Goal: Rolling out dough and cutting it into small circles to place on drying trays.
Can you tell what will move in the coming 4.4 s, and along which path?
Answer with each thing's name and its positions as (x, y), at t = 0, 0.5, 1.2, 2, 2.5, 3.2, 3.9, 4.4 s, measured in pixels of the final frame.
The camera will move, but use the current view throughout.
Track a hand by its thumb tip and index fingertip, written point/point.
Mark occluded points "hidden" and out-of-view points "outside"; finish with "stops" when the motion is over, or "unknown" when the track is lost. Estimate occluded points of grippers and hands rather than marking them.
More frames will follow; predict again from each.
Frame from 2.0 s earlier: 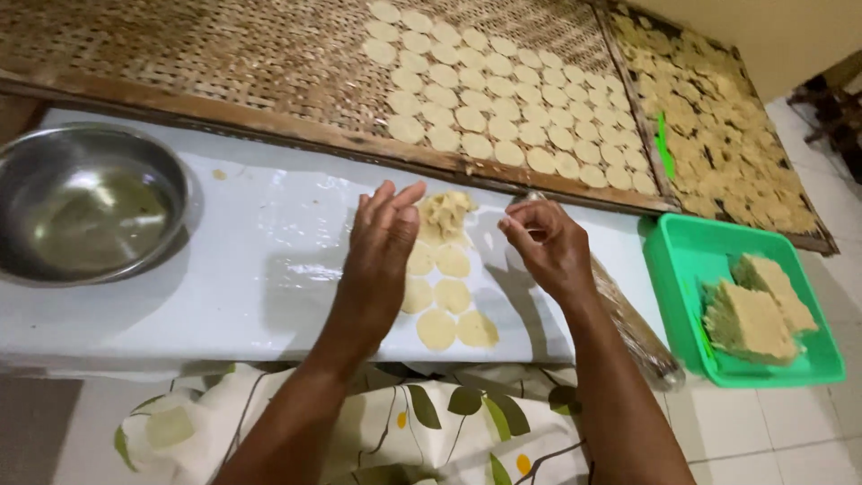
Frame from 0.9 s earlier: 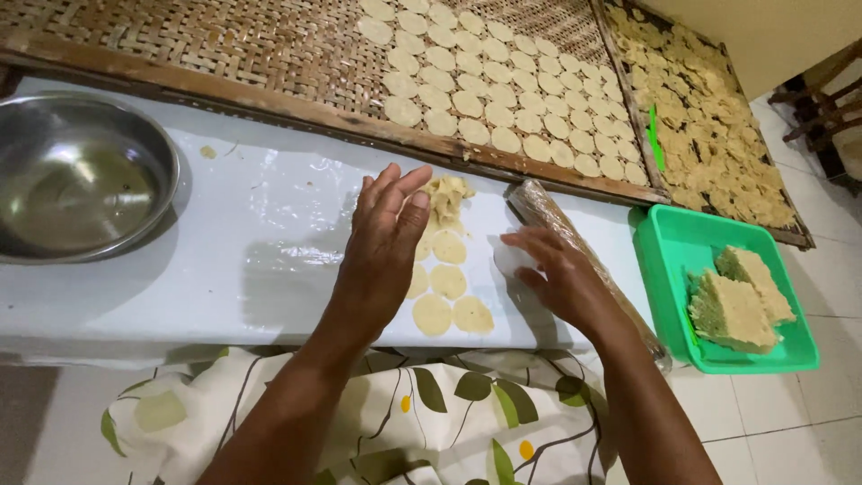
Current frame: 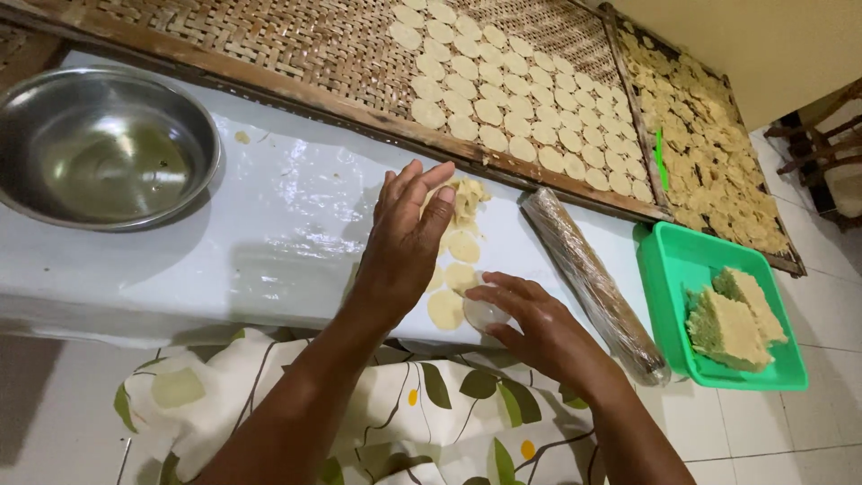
small translucent plastic cutter cup: (482, 310) (481, 305) (490, 311) (493, 321) (503, 326) (499, 322) (498, 297) (498, 297)
left hand: (446, 196)/(448, 171) (449, 199)/(453, 173) (448, 201)/(451, 177) (452, 281)/(480, 256) (484, 326)/(497, 301) (475, 327)/(490, 306) (487, 306)/(498, 274) (427, 191)/(436, 157)
right hand: (488, 332)/(470, 291) (488, 326)/(467, 290) (489, 332)/(468, 293) (489, 338)/(474, 283) (501, 338)/(499, 318) (492, 337)/(501, 336) (547, 332)/(556, 329) (495, 189)/(488, 171)

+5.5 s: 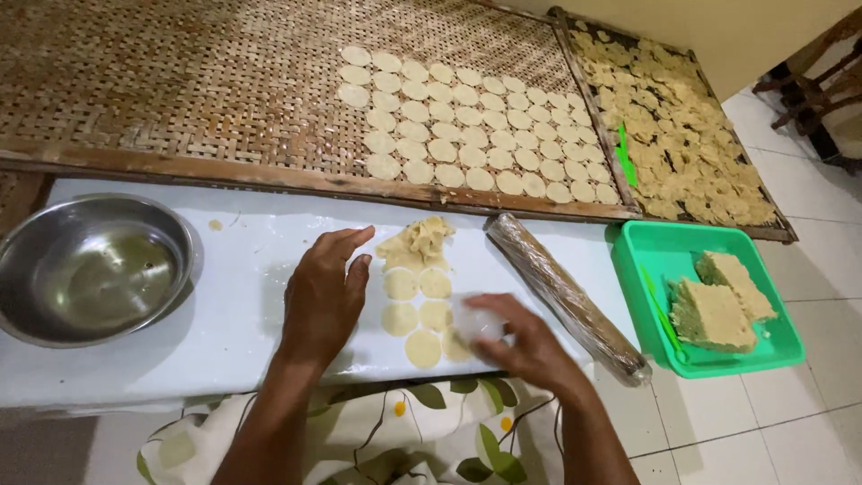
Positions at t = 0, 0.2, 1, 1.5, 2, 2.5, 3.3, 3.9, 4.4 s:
small translucent plastic cutter cup: (478, 321) (515, 314) (511, 306) (511, 306) hidden hidden hidden hidden hidden
thin round dough disc: (457, 346) (457, 346) (457, 346) (452, 345) (433, 308) (419, 293) (383, 288) (369, 284) (385, 287)
left hand: (366, 259)/(369, 230) (367, 260)/(369, 230) (384, 256)/(386, 230) (380, 256)/(384, 230) (419, 290)/(438, 283) (402, 283)/(418, 259) (363, 273)/(369, 246) (360, 265)/(360, 239) (366, 263)/(381, 266)
right hand: (478, 349)/(470, 308) (508, 328)/(504, 288) (473, 351)/(458, 324) (464, 350)/(468, 339) (458, 332)/(453, 299) (458, 333)/(431, 324) (420, 278)/(419, 250) (404, 275)/(404, 241) (426, 279)/(423, 249)

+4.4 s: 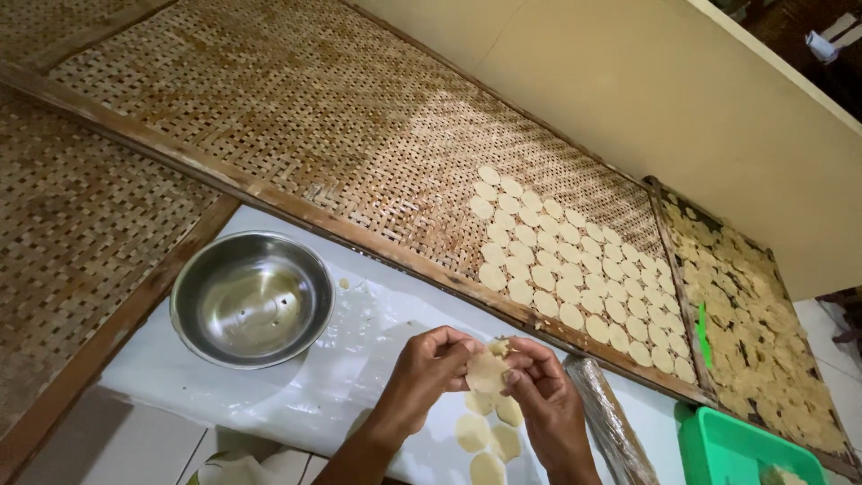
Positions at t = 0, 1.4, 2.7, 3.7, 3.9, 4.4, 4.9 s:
thin round dough disc: (486, 372) (524, 285) (474, 216) stops
left hand: (471, 344)/(479, 350) (503, 400)/(486, 397) (491, 404)/(480, 398) (463, 384)/(437, 385) (465, 377)/(437, 384) (463, 371)/(453, 370) (459, 370)/(450, 373)
right hand: (511, 376)/(512, 346) (548, 277)/(542, 265) (502, 218)/(486, 205) (552, 398)/(549, 373) (542, 431)/(539, 406) (533, 474)/(517, 430) (541, 476)/(528, 421)

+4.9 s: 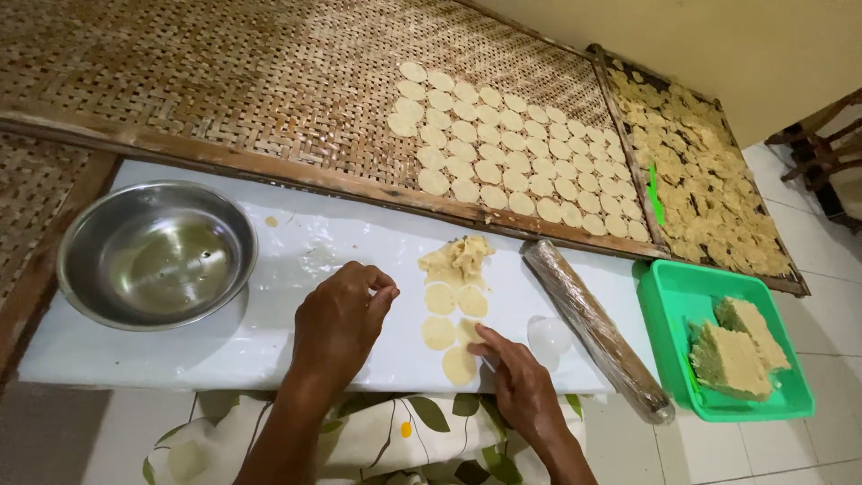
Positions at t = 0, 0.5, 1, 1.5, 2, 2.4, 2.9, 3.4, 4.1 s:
thin round dough disc: (469, 333) (469, 333) (472, 335) (488, 270) (377, 149) (395, 154) (399, 153) (391, 148) (400, 151)
right hand: (503, 370)/(481, 324) (510, 343)/(496, 320) (487, 338)/(488, 332) (514, 263)/(515, 238) (400, 140)/(393, 121) (423, 153)/(417, 137) (425, 151)/(415, 134) (423, 142)/(414, 128) (426, 165)/(416, 130)

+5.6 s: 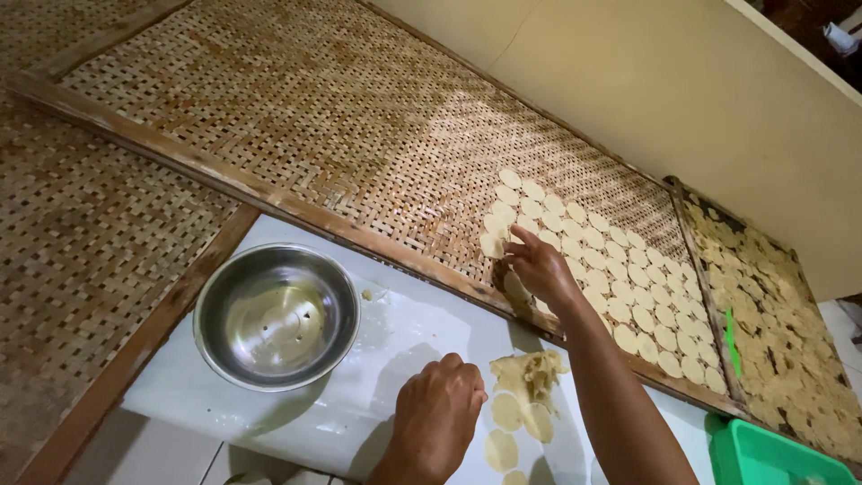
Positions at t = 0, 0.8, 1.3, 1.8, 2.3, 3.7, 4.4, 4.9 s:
thin round dough disc: (537, 422) (537, 422) (537, 422) (537, 422) (540, 399) (488, 271) (483, 265) (468, 257)
left hand: (482, 397)/(476, 398) (489, 390)/(477, 394) (496, 402)/(479, 398) (487, 394)/(487, 377) (488, 395)/(487, 375) (483, 406)/(481, 394) stops
right hand: (513, 260)/(511, 228) (545, 274)/(526, 234) (571, 435)/(571, 399) (539, 439)/(536, 398) (563, 409)/(559, 370) (509, 267)/(499, 250) (505, 261)/(496, 245) (494, 253)/(482, 236)

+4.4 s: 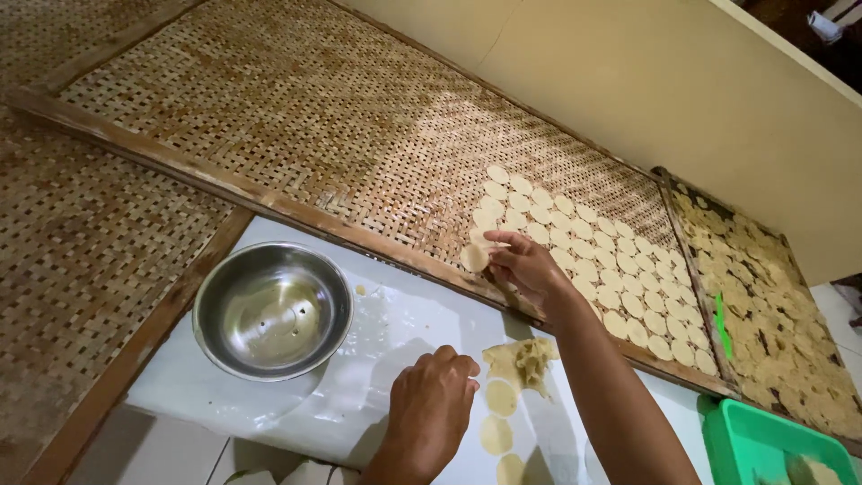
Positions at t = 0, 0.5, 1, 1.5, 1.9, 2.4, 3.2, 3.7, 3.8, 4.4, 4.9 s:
thin round dough disc: (510, 472) (510, 472) (510, 472) (510, 472) (510, 472) (510, 472) (535, 451) (527, 341) (494, 305) (441, 241) (438, 232)
left hand: (475, 385)/(474, 376) (474, 388)/(474, 378) (474, 390)/(475, 378) (476, 390)/(477, 378) (476, 384)/(475, 382) (497, 397)/(473, 388) (490, 380)/(481, 364) (489, 412)/(491, 409) (488, 416)/(490, 414) (483, 426)/(493, 409) (481, 427)/(488, 410)
right hand: (495, 252)/(486, 238) (483, 245)/(472, 229) (499, 262)/(490, 249) (503, 275)/(488, 246) (498, 275)/(482, 248) (531, 412)/(535, 397) (553, 448)/(546, 425) (550, 328)/(542, 313) (516, 292)/(509, 279) (460, 232)/(456, 223) (456, 219)/(449, 210)

